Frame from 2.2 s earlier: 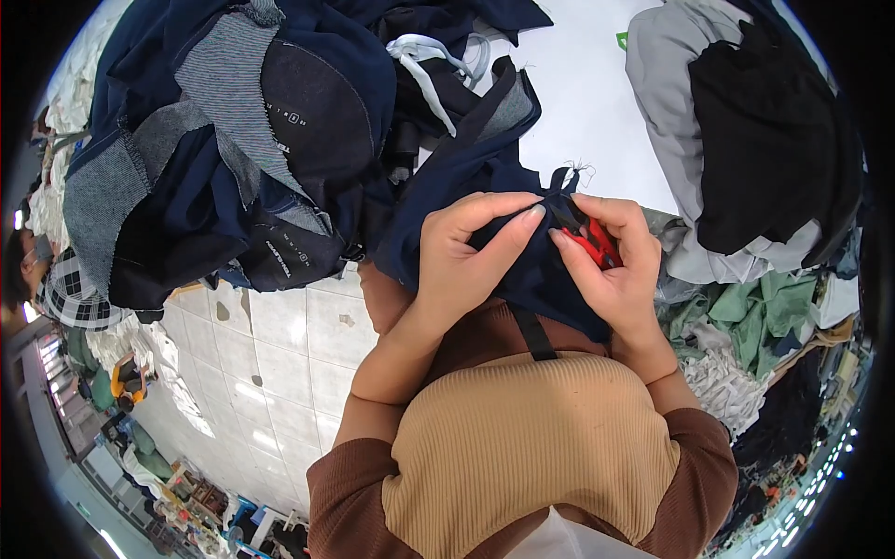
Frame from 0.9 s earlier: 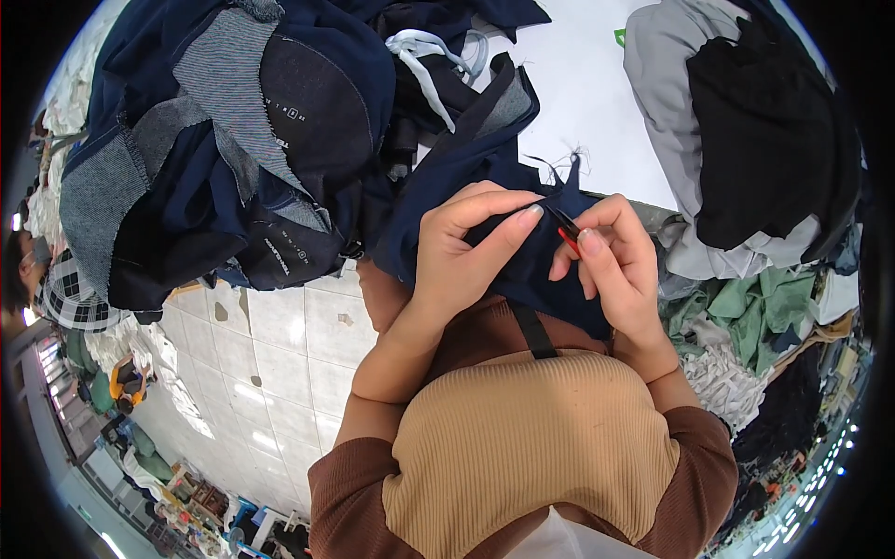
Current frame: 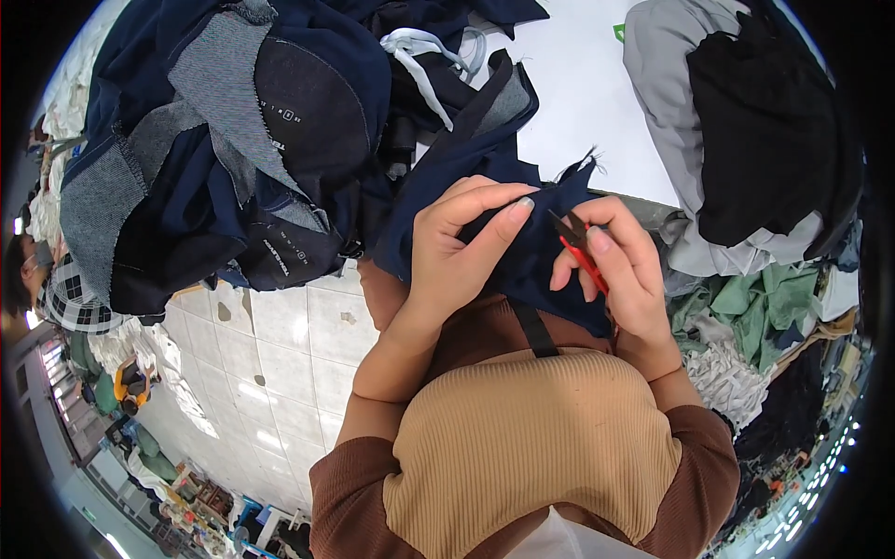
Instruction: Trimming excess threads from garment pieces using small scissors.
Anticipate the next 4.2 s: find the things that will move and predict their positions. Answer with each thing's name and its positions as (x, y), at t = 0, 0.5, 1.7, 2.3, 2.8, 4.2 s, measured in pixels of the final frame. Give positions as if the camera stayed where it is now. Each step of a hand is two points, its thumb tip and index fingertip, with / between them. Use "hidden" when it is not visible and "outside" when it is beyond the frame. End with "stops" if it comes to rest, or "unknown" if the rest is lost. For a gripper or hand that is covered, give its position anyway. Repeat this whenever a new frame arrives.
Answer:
red-handled thread snips: (579, 250) (579, 247) (600, 231) (624, 200) (592, 243) (590, 232)
navy garment piece with dark panels: (489, 168) (488, 172) (490, 175) (493, 187) (491, 178) (494, 170)
left hand: (522, 210)/(527, 194) (528, 215)/(534, 199) (531, 223)/(536, 205) (547, 241)/(548, 228) (528, 216)/(533, 195) (540, 220)/(549, 202)
right hand: (598, 226)/(573, 225) (594, 227)/(568, 221) (611, 215)/(586, 208) (586, 196)/(581, 195) (565, 247)/(572, 199) (561, 233)/(576, 189)

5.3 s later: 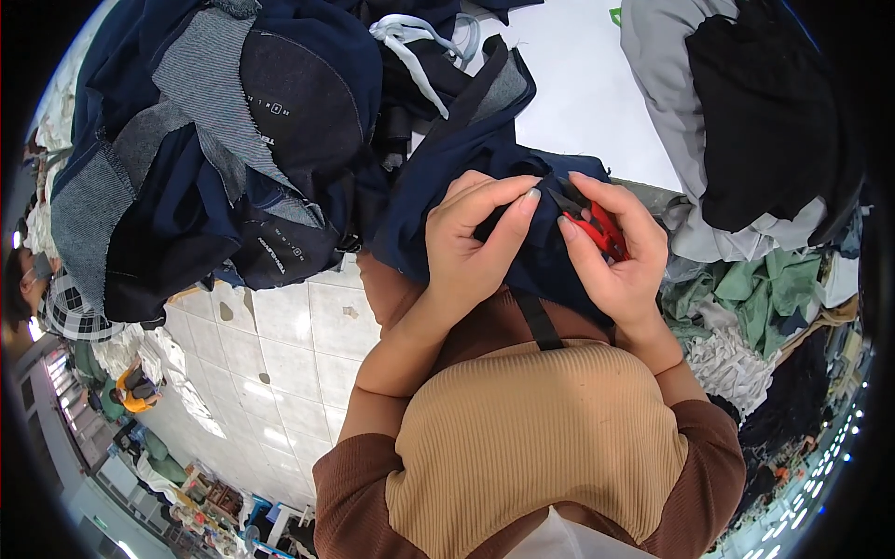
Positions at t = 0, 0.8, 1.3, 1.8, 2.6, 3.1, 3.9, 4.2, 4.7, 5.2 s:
red-handled thread snips: (594, 225) (612, 249) (593, 237) (588, 236) (639, 224) (601, 224) (605, 232) (605, 233) (613, 223) (624, 217)
navy garment piece with dark panels: (487, 164) (491, 164) (490, 153) (490, 153) (558, 213) (485, 153) (479, 149) stops
left hand: (529, 203)/(531, 183) (530, 209)/(533, 190) (533, 227)/(531, 225) (541, 227)/(541, 220) (538, 223)/(539, 213) (538, 219)/(541, 198) (533, 210)/(541, 195) (535, 213)/(543, 198) stops
right hand: (572, 223)/(576, 178) (579, 217)/(574, 198) (573, 233)/(579, 197) (577, 236)/(582, 213) (609, 234)/(632, 181) (578, 227)/(584, 178) (582, 232)/(580, 185) (583, 235)/(584, 186) (583, 226)/(591, 178) (598, 216)/(604, 174)

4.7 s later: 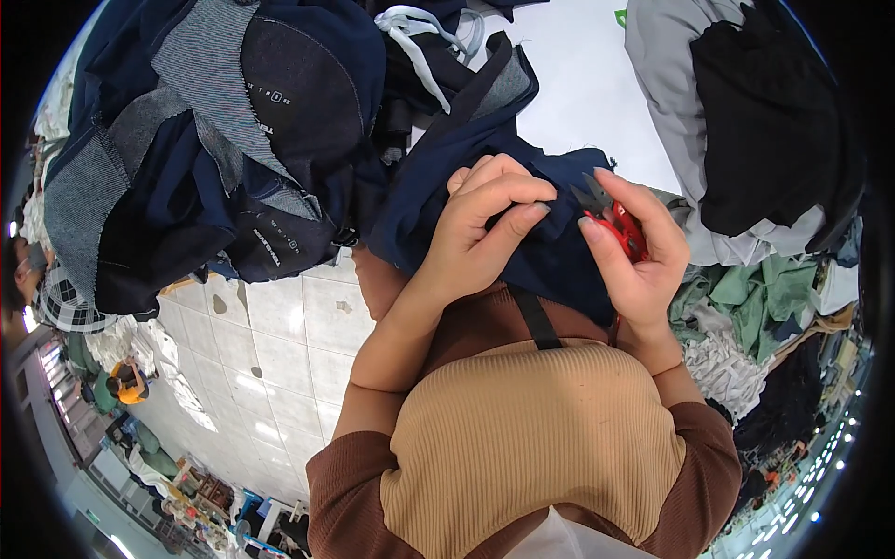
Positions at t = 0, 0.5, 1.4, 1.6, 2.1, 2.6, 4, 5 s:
red-handled thread snips: (615, 224) (626, 218) (602, 218) (601, 218) (578, 208) (597, 232) (674, 219) (597, 222)
navy garment piece with dark panels: (482, 147) (479, 147) (482, 147) (483, 148) (483, 150) (481, 147) (497, 166) (485, 160)
left hand: (541, 214)/(550, 201) (540, 211)/(548, 198) (543, 200)/(546, 176) (542, 200)/(544, 179) (547, 204)/(545, 186) (539, 211)/(536, 206) (547, 223)/(552, 211) (536, 206)/(543, 184)
right hand: (584, 226)/(594, 177) (600, 216)/(607, 174) (579, 220)/(589, 172) (577, 216)/(589, 169) (578, 210)/(581, 188) (572, 225)/(583, 196) (620, 195)/(627, 183) (578, 227)/(587, 180)

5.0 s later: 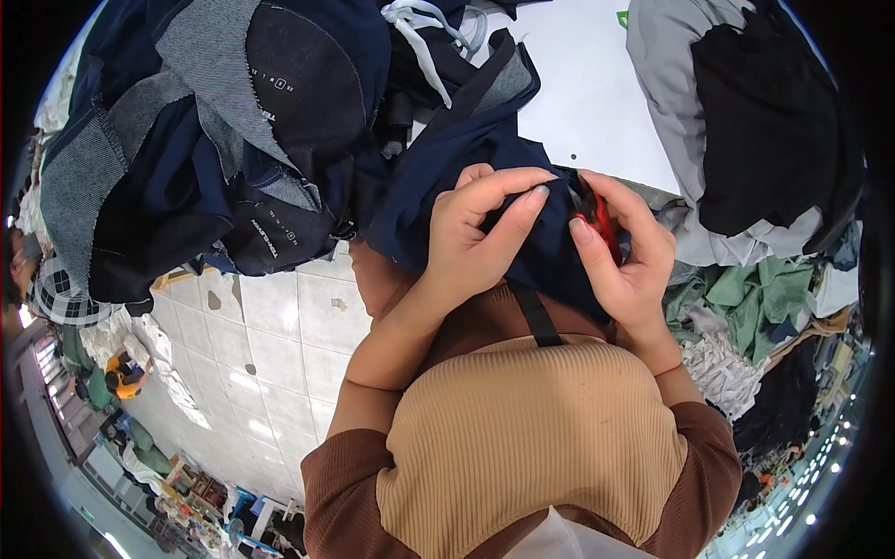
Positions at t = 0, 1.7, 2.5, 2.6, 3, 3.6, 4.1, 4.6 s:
red-handled thread snips: (598, 217) (663, 185) (648, 193) (672, 182) (637, 185) (601, 222) (641, 205) (601, 210)
left hand: (537, 200)/(545, 178) (548, 218)/(557, 205) (545, 211)/(548, 200) (545, 211)/(547, 201) (542, 211)/(544, 197) (539, 202)/(541, 188) (541, 209)/(546, 192) (535, 213)/(541, 199)
right hand: (580, 222)/(589, 175) (622, 170)/(617, 165) (602, 177)/(597, 171) (619, 165)/(609, 163) (606, 180)/(609, 136) (581, 218)/(577, 164) (598, 208)/(609, 156) (565, 210)/(565, 186)

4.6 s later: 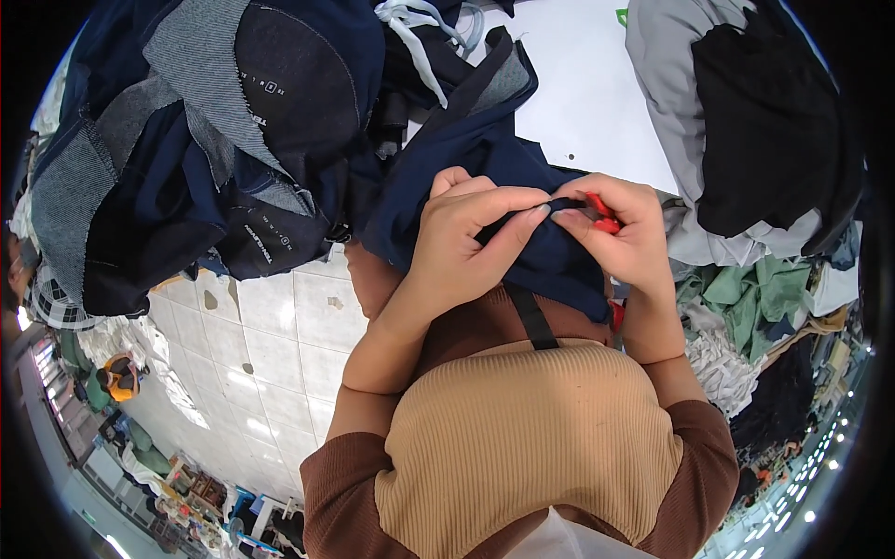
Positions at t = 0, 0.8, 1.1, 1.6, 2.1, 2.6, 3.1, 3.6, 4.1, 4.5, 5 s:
red-handled thread snips: (601, 214) (624, 242) (604, 211) (572, 202) (569, 195) (565, 190) (671, 179) (699, 171) (576, 186) (614, 157) (653, 128)
navy garment piece with dark panels: (492, 162) (489, 154) (488, 146) (514, 155) (488, 149) (488, 147) (492, 184) (474, 163) (378, 175) (561, 170) (417, 134)
left hand: (534, 216)/(540, 202) (544, 224)/(545, 203) (534, 203)/(528, 174) (523, 193)/(499, 128) (525, 191)/(520, 140) (523, 193)/(515, 140) (458, 166)/(400, 103) (531, 226)/(532, 230) (172, 239)/(176, 173) (309, 164)/(337, 139) (252, 233)/(221, 217)
right hand: (565, 213)/(565, 189) (589, 201)/(594, 201) (594, 221)/(627, 165) (569, 218)/(569, 191) (572, 207)/(569, 190) (574, 205)/(574, 191) (698, 160)/(667, 131) (688, 160)/(688, 145) (548, 188)/(573, 159) (828, 172)/(826, 136) (643, 96)/(643, 81)

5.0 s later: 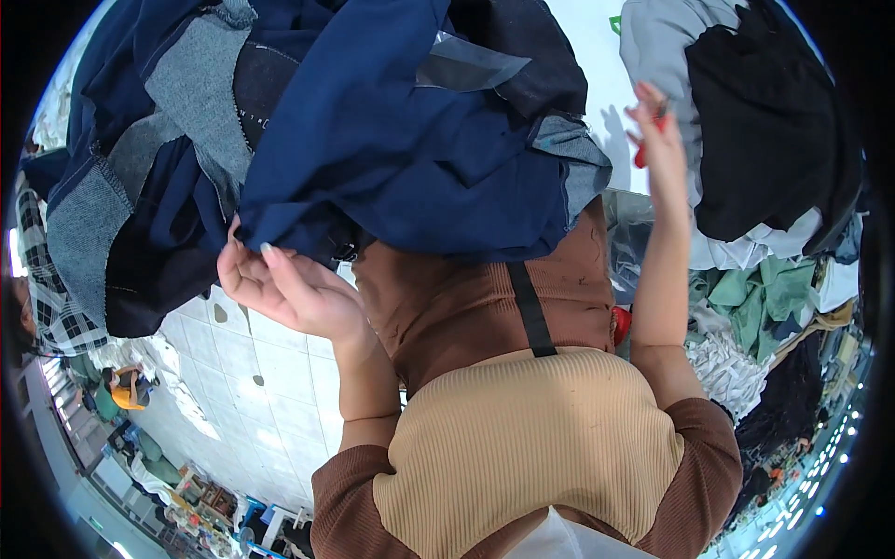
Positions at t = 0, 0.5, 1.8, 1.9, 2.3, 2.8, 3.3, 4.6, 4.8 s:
red-handled thread snips: (650, 137) (535, 235) (668, 175) (659, 174) (636, 193) (713, 232) (681, 192) (682, 184) (759, 194)
navy garment piece with dark panels: (420, 154) (464, 113) (515, 159) (522, 156) (548, 165) (581, 182) (545, 178) (540, 162) (530, 186)
left hand: (264, 253)/(233, 238) (488, 175)/(492, 173) (402, 194)/(307, 161) (466, 181)/(330, 154) (448, 170)/(445, 149) (429, 193)/(404, 149) (501, 244)/(498, 242) (460, 224)/(449, 212) (339, 228)/(350, 189)
right hand: (640, 106)/(640, 90) (517, 231)/(507, 214) (662, 145)/(638, 115) (653, 147)/(645, 124) (629, 168)/(625, 154) (716, 218)/(703, 176) (671, 180)/(678, 150) (686, 155)/(671, 137) (774, 163)/(774, 141)

